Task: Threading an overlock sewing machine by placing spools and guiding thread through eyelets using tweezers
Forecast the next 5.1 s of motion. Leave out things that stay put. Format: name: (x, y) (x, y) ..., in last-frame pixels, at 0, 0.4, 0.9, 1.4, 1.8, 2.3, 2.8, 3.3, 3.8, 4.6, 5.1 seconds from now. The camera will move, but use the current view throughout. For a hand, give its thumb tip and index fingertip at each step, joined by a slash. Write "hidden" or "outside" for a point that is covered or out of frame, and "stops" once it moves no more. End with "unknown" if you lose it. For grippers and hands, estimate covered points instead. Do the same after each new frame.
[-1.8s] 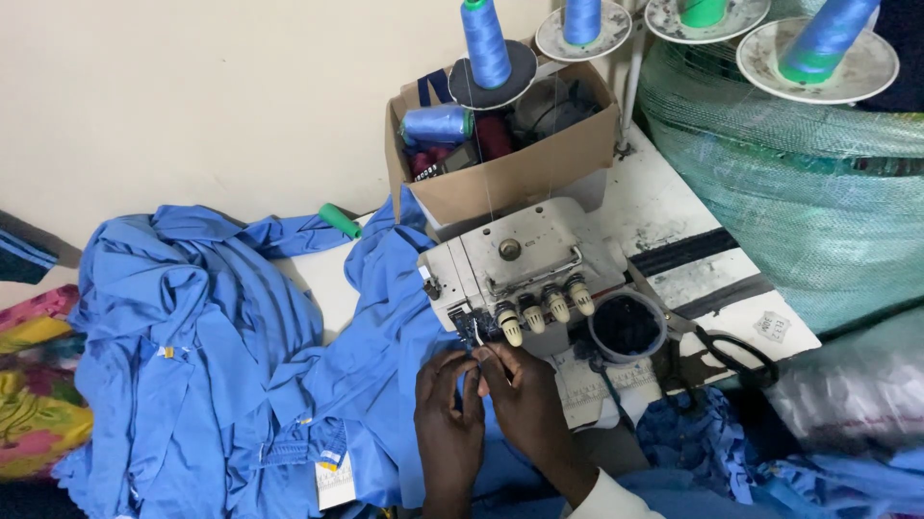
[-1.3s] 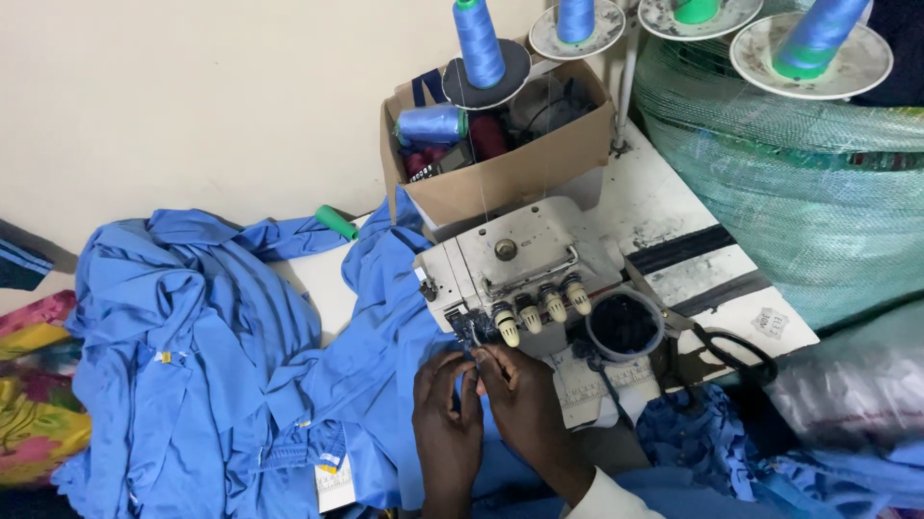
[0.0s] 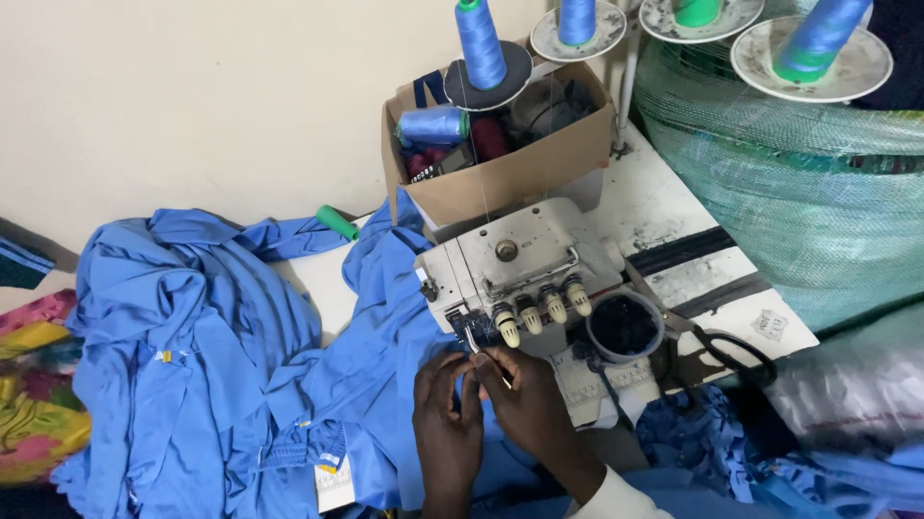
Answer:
metal tweezers: (478, 350) (478, 350) (476, 351) (467, 359) (463, 369) (474, 378) (472, 382) (470, 382) (471, 379) (471, 361) (469, 348)
left hand: (470, 374)/(475, 364) (471, 374)/(473, 364) (469, 374)/(472, 361) (461, 375)/(465, 363) (442, 362)/(448, 342) (459, 350)/(467, 343) (459, 353)/(472, 342) (463, 354)/(474, 344) (461, 353)/(471, 342) (443, 369)/(438, 353) (439, 373)/(431, 356)
right hand: (477, 357)/(468, 370) (476, 356)/(466, 369) (477, 356)/(469, 374) (468, 365)/(457, 378) (467, 375)/(458, 397) (479, 385)/(472, 408) (477, 385)/(459, 401) (476, 377)/(456, 400) (478, 376)/(457, 398) (470, 371)/(459, 393) (467, 361)/(459, 353)

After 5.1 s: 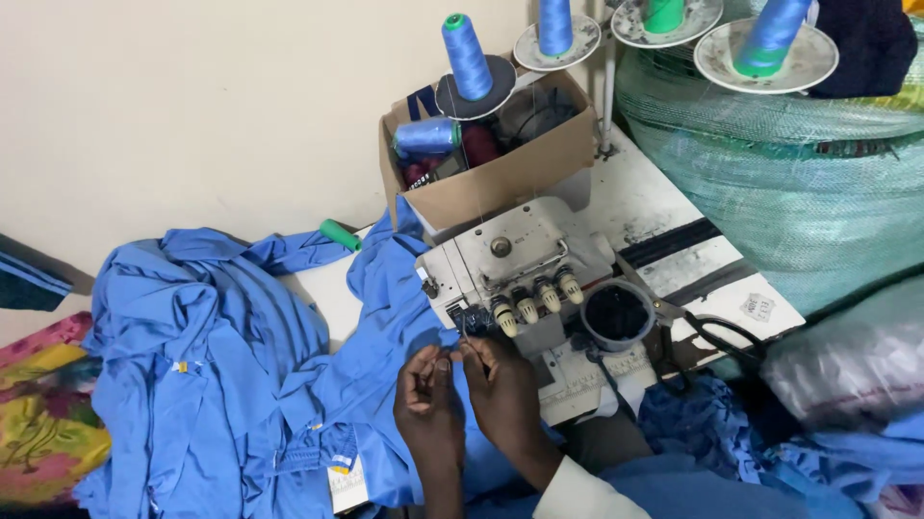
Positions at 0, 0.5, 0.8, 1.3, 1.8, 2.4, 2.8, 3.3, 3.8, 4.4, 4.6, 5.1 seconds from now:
left hand: (440, 363)/(432, 349) (439, 364)/(432, 350) (438, 365)/(432, 352) (438, 366)/(431, 352) (438, 365)/(430, 351) (439, 366)/(432, 352) (440, 366)/(435, 353) (440, 367)/(436, 353) (442, 367)/(438, 353) (442, 364)/(438, 351) (445, 352)/(443, 340) (460, 335)/(469, 338)
right hand: (465, 348)/(457, 343) (463, 346)/(456, 343) (461, 347)/(456, 344) (460, 349)/(453, 347) (461, 347)/(454, 344) (459, 348)/(453, 350) (458, 350)/(457, 359) (460, 348)/(462, 365) (461, 343)/(460, 359) (469, 350)/(465, 367) (472, 352)/(472, 369) (479, 356)/(480, 362)

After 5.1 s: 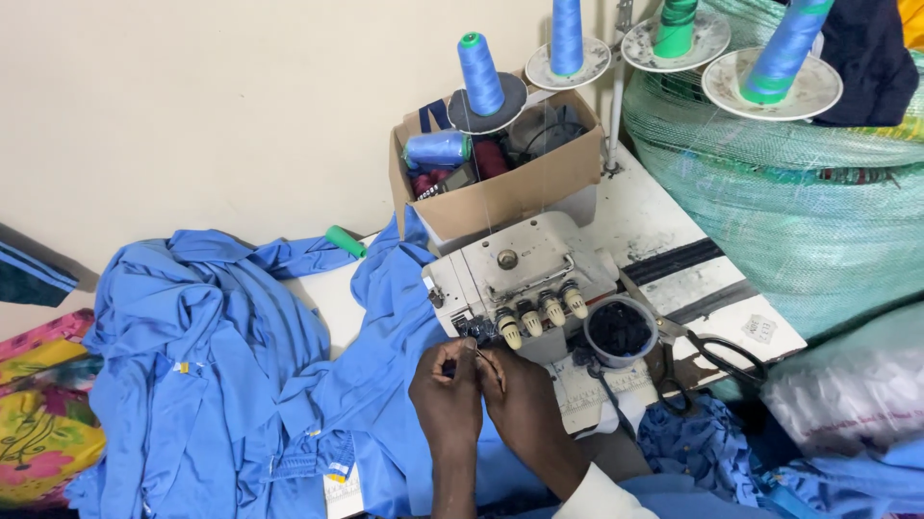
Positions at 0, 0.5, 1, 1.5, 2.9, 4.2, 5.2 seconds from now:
metal tweezers: (484, 359) (491, 382) (473, 380) (474, 369) (473, 369) (464, 355) (461, 346)
left hand: (465, 344)/(473, 347) (456, 348)/(462, 346) (461, 359)/(466, 346) (458, 356)/(464, 346) (458, 358)/(466, 346) (442, 410)/(433, 398) (443, 412)/(433, 397)
right hand: (482, 366)/(483, 372) (493, 394)/(497, 421) (482, 374)/(460, 385) (483, 367)/(460, 376) (480, 368)/(462, 377) (460, 366)/(452, 366) (457, 360)/(453, 363)

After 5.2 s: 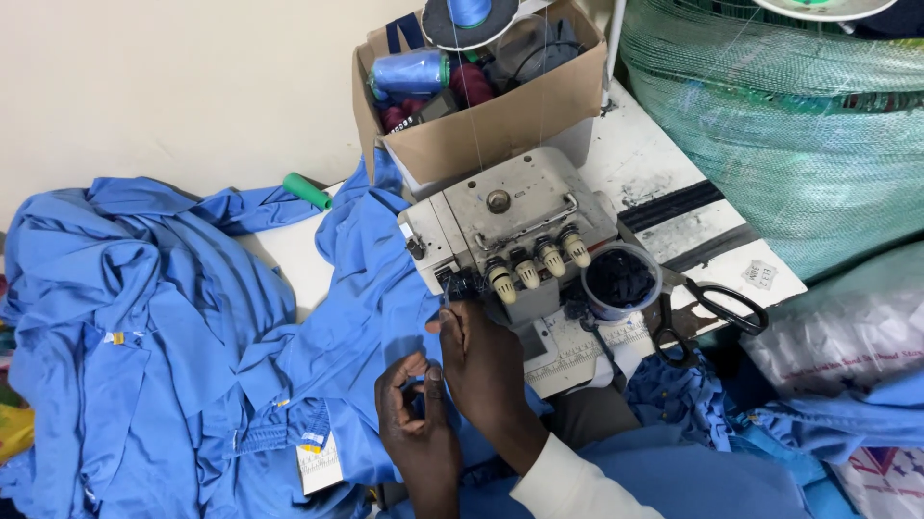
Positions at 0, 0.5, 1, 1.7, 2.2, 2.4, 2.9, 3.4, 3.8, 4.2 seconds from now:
right hand: (444, 316)/(439, 320) (447, 318)/(441, 320) (448, 316)/(442, 323) (443, 320)/(441, 318) (443, 323)/(441, 320) (447, 322)/(443, 317) (447, 321)/(445, 318) (448, 316)/(448, 314) (451, 311)/(452, 316) (457, 318)/(459, 335)

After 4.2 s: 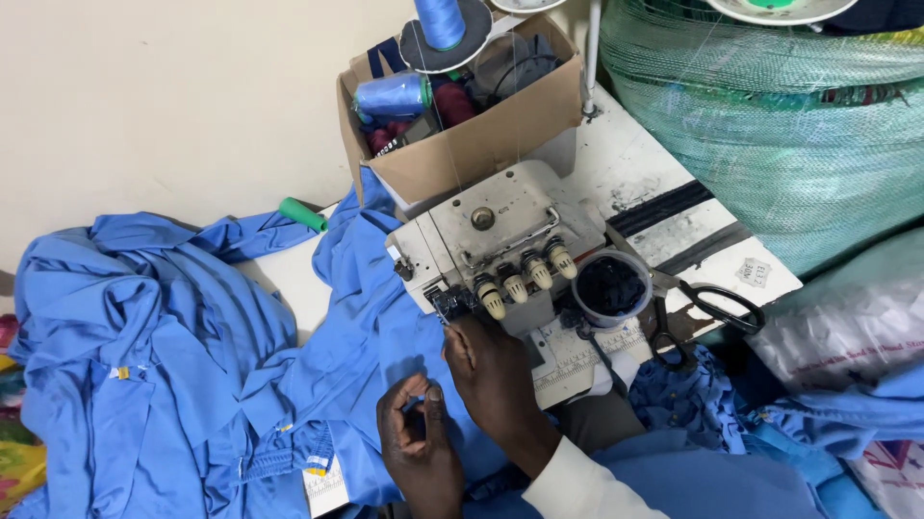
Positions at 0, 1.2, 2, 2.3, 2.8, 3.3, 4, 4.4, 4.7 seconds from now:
metal tweezers: (448, 324) (488, 368) (489, 368) (488, 370) (488, 367) (487, 369) (474, 344) (472, 329) (478, 338)
left hand: (431, 394)/(417, 379) (447, 319)/(452, 315) (439, 309)/(457, 323) (444, 307)/(458, 324) (442, 311)/(457, 326) (436, 308)/(451, 338) (423, 347)/(438, 353) (420, 350)/(434, 353) (422, 352)/(439, 359)
right hand: (446, 335)/(449, 352) (491, 383)/(491, 384) (491, 382)/(491, 387) (491, 381)/(489, 384) (491, 381)/(490, 384) (490, 381)/(490, 390) (476, 354)/(474, 352) (472, 337)/(472, 340) (483, 352)/(478, 340)

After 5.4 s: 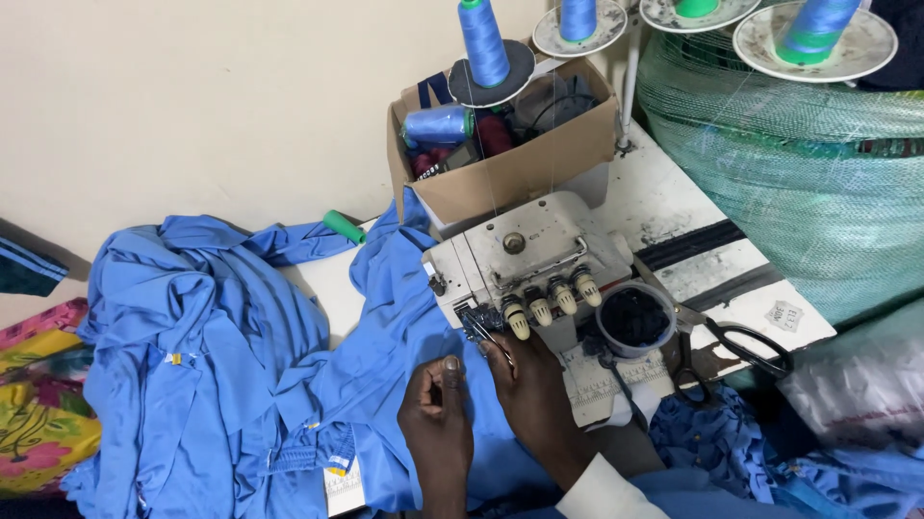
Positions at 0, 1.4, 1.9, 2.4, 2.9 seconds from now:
metal tweezers: (489, 339) (479, 334) (496, 354) (498, 377) (656, 341)
left hand: (448, 361)/(462, 366) (454, 365)/(464, 368) (451, 363)/(455, 356) (461, 350)/(473, 351) (478, 454)/(500, 441)
right hand: (487, 346)/(486, 338) (493, 350)/(483, 344) (509, 372)/(499, 369) (513, 391)/(508, 394) (675, 321)/(678, 342)

